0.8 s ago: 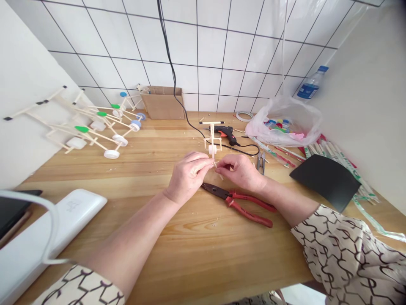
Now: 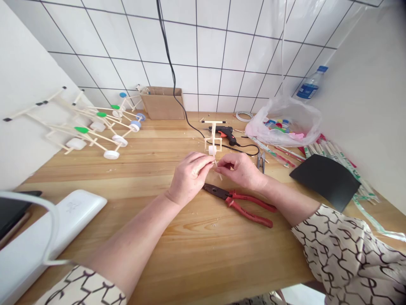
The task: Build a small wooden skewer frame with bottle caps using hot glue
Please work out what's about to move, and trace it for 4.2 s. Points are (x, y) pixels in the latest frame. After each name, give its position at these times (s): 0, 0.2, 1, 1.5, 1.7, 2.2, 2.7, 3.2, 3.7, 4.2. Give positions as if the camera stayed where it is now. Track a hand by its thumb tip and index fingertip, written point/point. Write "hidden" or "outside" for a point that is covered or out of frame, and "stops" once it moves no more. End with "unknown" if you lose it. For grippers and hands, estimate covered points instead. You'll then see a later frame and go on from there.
left hand: (212, 163)/(216, 162) (211, 163)/(216, 161) (204, 167)/(205, 165) (204, 176)/(206, 178) (204, 176)/(205, 178) (203, 177)/(205, 179) (203, 177)/(204, 179) (204, 178)/(205, 178) (204, 178)/(205, 181) (201, 177)/(199, 179)
right hand: (216, 169)/(219, 173) (217, 169)/(219, 173) (218, 170)/(219, 174) (217, 172)/(218, 175) (219, 173)/(219, 176) (221, 176)/(221, 179) (221, 176)/(221, 180) (222, 177)/(222, 180) (223, 177)/(223, 181) (228, 183)/(232, 181)

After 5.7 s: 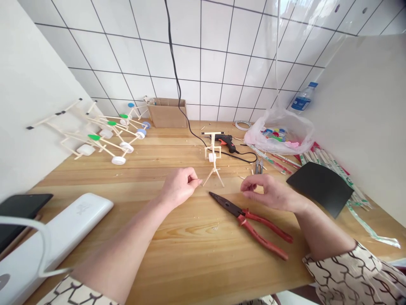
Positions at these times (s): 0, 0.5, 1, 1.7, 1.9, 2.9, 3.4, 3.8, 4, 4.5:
red-handled pliers: (242, 216) (242, 216) (251, 211) (261, 204) stops
black sheet: (322, 186) (322, 186) (322, 186) (322, 186) (322, 186) (322, 186) (330, 184) stops
left hand: (201, 180)/(195, 186) (201, 173)/(186, 183) (200, 172)/(192, 184) (202, 179)/(197, 186) (202, 179)/(197, 186) (204, 179)/(195, 186) (204, 176)/(190, 187) (203, 175)/(191, 186) stops
right hand: (245, 197)/(244, 199) (245, 190)/(248, 187) (257, 219)/(239, 209) (252, 175)/(255, 178) (255, 177)/(256, 181) (268, 162)/(263, 158) unknown

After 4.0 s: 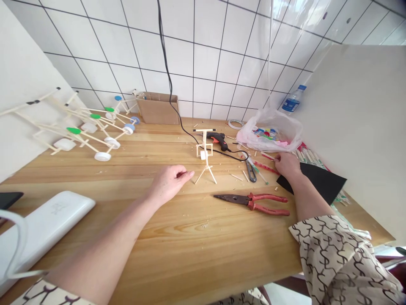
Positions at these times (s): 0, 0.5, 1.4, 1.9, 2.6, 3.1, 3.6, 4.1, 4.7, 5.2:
black sheet: (319, 181) (317, 182) (306, 181) (297, 179) (307, 182) (307, 182) (297, 170) (292, 178) stops
short wooden stick: hidden hidden hidden hidden hidden hidden (244, 145) (232, 174) (208, 191) (208, 188)
left hand: (194, 173)/(181, 184) (192, 173)/(184, 183) (193, 171)/(182, 184) (193, 173)/(184, 183) (195, 171)/(180, 183) (193, 172)/(185, 182) (193, 172)/(185, 182) (193, 180)/(189, 183) (200, 192)/(200, 193) (198, 189)/(197, 196)
right hand: (276, 159)/(274, 160) (274, 162)/(272, 162) (263, 159)/(264, 158) (245, 176)/(247, 178) (268, 163)/(266, 164) (257, 154)/(254, 153) (247, 148)/(248, 149) (239, 172)/(234, 172) (220, 187)/(217, 190) (253, 164)/(253, 167)

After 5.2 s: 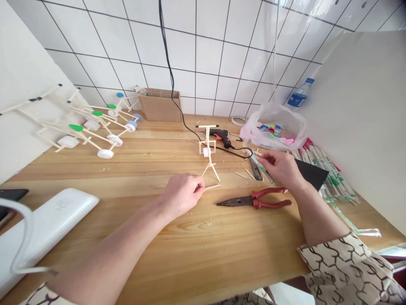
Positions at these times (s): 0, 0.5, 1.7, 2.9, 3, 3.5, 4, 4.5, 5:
black sheet: (308, 175) (308, 175) (311, 174) (305, 185) stops
short wooden stick: (211, 186) (219, 195) (277, 152) hidden hidden hidden hidden hidden hidden
wooden chopstick: hidden hidden hidden (210, 173) (209, 171) (209, 176) (201, 182) (202, 180) (215, 183)
wooden chopstick: hidden hidden hidden (210, 171) (209, 169) (209, 174) (201, 181) (202, 179) (215, 181)
clear plastic chopstick wrapper: hidden hidden hidden (216, 172) (215, 170) (218, 175) (233, 190) (233, 187) (235, 186)
left hand: (201, 187)/(200, 194) (212, 193)/(211, 199) (215, 192)/(213, 199) (205, 168)/(207, 167) (200, 160)/(202, 160) (204, 167)/(207, 168) (220, 187)/(227, 187) (219, 187)/(218, 178) (209, 177)/(215, 177)
right hand: (258, 161)/(258, 165) (223, 194)/(224, 199) (277, 156)/(274, 155) (235, 182)/(231, 183) (234, 182)/(229, 185) (233, 185)/(229, 194) (231, 192)/(227, 203) (232, 192)/(231, 202) (232, 196)/(220, 190)

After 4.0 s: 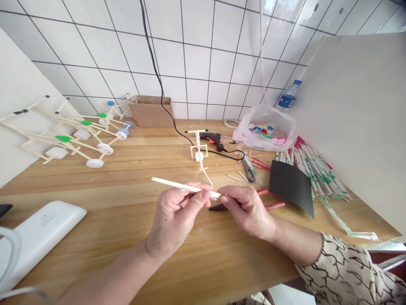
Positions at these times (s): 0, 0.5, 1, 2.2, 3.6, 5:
wooden chopstick: (188, 188) (189, 186) (202, 188) (185, 169) (198, 183) (201, 173)
wooden chopstick: (188, 186) (190, 183) (201, 185) (184, 169) (197, 180) (200, 171)
clear plastic chopstick wrapper: (214, 196) (215, 193) (215, 193) (221, 178) (247, 159) (247, 159)
left hand: (207, 192)/(214, 192) (206, 192)/(205, 183) (193, 183)/(199, 182) (168, 160)/(167, 164) (180, 165)/(181, 167) (176, 164)/(176, 161)
right hand: (220, 197)/(216, 207) (220, 196)/(220, 206) (219, 200)/(209, 195) (230, 180)/(227, 187) (219, 210)/(217, 201) (231, 181)/(234, 189)

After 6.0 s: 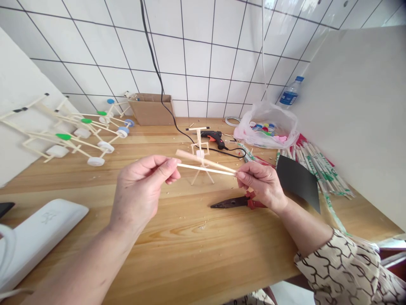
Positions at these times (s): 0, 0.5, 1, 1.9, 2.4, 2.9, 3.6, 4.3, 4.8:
wooden chopstick: (206, 169) (211, 173) (211, 176) (213, 182) (211, 183) (212, 184) (214, 184) (212, 187) (246, 160)
wooden chopstick: (206, 163) (246, 139) (248, 149) stops
left hand: (178, 163)/(179, 167) (173, 160)/(172, 165) (178, 162)/(175, 169) (190, 187)/(188, 192) (190, 186)/(189, 189) (190, 186)/(190, 189) (191, 186)/(190, 190) (192, 188)/(190, 193) (194, 170)/(194, 177)
right hand: (237, 172)/(239, 181) (255, 151)/(252, 152) (251, 155)/(248, 151) (235, 177)/(235, 182) (235, 179)/(234, 185) (235, 181)/(234, 184) (238, 173)/(234, 177) (235, 183)/(234, 189) (236, 176)/(237, 172)

